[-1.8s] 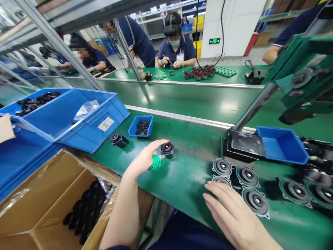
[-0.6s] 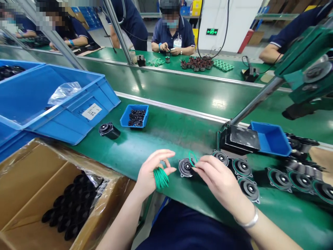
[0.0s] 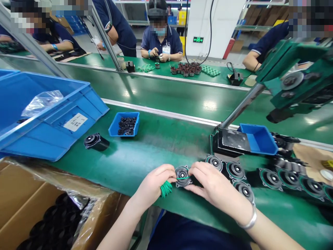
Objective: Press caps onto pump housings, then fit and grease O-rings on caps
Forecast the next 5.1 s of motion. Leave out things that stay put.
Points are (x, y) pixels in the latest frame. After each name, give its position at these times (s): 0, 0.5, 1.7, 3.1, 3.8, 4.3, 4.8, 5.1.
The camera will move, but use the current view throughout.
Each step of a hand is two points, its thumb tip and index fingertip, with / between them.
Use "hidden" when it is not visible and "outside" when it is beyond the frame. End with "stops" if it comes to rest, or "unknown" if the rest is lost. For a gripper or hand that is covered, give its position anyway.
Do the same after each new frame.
black pump housing with round cap: (182, 174) (183, 174) (198, 160) stops
black pump housing with round cap: (96, 142) (96, 142) (119, 148) (169, 183) (170, 180) stops
bunch of green O-rings: (165, 189) (169, 198) (120, 159) (160, 221) (155, 201) (156, 198) (154, 197) (156, 201)
single green O-ring: hidden hidden hidden (169, 210) (171, 183) stops
left hand: (175, 178)/(178, 180) (178, 188)/(180, 183) (126, 151)/(119, 143) (166, 210)/(174, 197) (166, 191)/(168, 187) (167, 189)/(168, 185) (166, 190)/(167, 186) (167, 193)/(166, 190)
right hand: (187, 186)/(191, 177) (192, 189)/(188, 186) (232, 191)/(232, 186) (171, 217)/(181, 216) (177, 184)/(179, 183) (178, 190)/(180, 179) (178, 191)/(180, 178) (178, 189)/(179, 183)

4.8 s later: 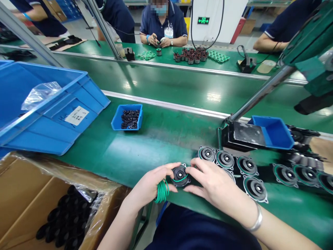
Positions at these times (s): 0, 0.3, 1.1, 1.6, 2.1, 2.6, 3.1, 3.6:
bunch of green O-rings: (162, 192) (164, 196) (169, 198) (167, 193) (179, 205) (212, 181) (246, 175) (257, 177)
left hand: (174, 185)/(175, 182) (175, 188)/(174, 185) (177, 188)/(176, 174) (178, 185)/(176, 166) (197, 202)/(194, 180) (237, 190)/(248, 186) (301, 189)/(304, 198) (327, 190)/outside
right hand: (186, 187)/(188, 173) (187, 185)/(187, 179) (190, 191)/(184, 180) (192, 192)/(185, 188) (207, 241)/(203, 219) (258, 220)/(249, 213) outside/(312, 211) outside/(326, 202)

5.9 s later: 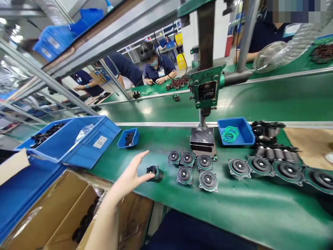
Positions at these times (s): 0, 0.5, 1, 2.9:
black pump housing with round cap: (154, 173) (159, 170) (169, 166) (169, 166)
left hand: (154, 172)/(150, 152) (173, 183)/(162, 154) (172, 175)/(166, 150) unknown

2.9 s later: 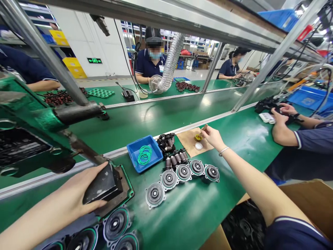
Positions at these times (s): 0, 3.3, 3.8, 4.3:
small wooden-handled brush: (201, 132) hidden outside outside

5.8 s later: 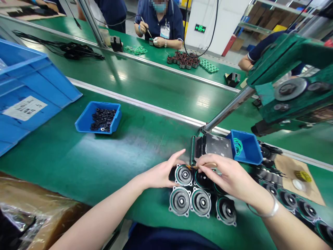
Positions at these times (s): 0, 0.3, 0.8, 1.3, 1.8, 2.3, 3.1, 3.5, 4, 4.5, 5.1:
black pump housing with round cap: (183, 174) (183, 174) (183, 176) (183, 174) (175, 164) (169, 159) stops
black pump housing with round cap: (180, 201) (180, 201) (180, 201) (180, 201) (180, 201) (180, 201) (180, 201) (179, 201) (178, 202) (174, 204) (178, 201)
small wooden-handled brush: (204, 166) (206, 189) (189, 180) (181, 200) (191, 172) (208, 188) (196, 185) (207, 216) (200, 231) (176, 214) (179, 231)
left hand: (181, 189)/(184, 150) (181, 187)/(184, 150) (177, 187)/(184, 150) (177, 188)/(184, 150) (172, 175)/(176, 142) (171, 229)/(166, 174) (182, 218)/(174, 173) (181, 216)/(173, 176) (181, 219)/(174, 176) (179, 218)/(172, 175) (180, 221)/(174, 177)
right hand: (203, 169)/(198, 167) (202, 191)/(202, 187) (185, 183)/(183, 179) (181, 206)/(176, 198) (206, 197)/(193, 190) (215, 191)/(213, 188) (195, 190)/(193, 187) (204, 217)/(202, 215) (194, 231)/(198, 235) (173, 219)/(170, 217) outside

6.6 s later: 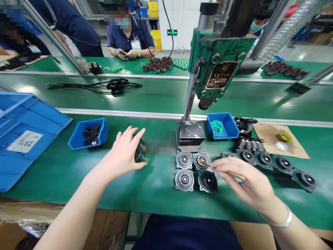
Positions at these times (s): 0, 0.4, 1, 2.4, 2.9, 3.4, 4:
black pump housing with round cap: (184, 160) (184, 159) (184, 159) (181, 160) (181, 161) (156, 146) (145, 135)
small wooden-handled brush: (219, 169) (195, 148) (185, 145) (178, 169) (188, 157) (213, 157) (222, 165)
left hand: (147, 161)/(146, 130) (177, 170)/(179, 140) (182, 171)/(177, 140) (180, 171)/(178, 141) (180, 172)/(179, 139) (157, 154)/(159, 135) (183, 199)/(183, 159)
right hand: (221, 173)/(217, 172) (197, 151)/(196, 148) (182, 144)/(184, 144) (185, 185)/(178, 183) (201, 179)/(191, 174) (227, 177)/(216, 173) (225, 170)/(220, 168)

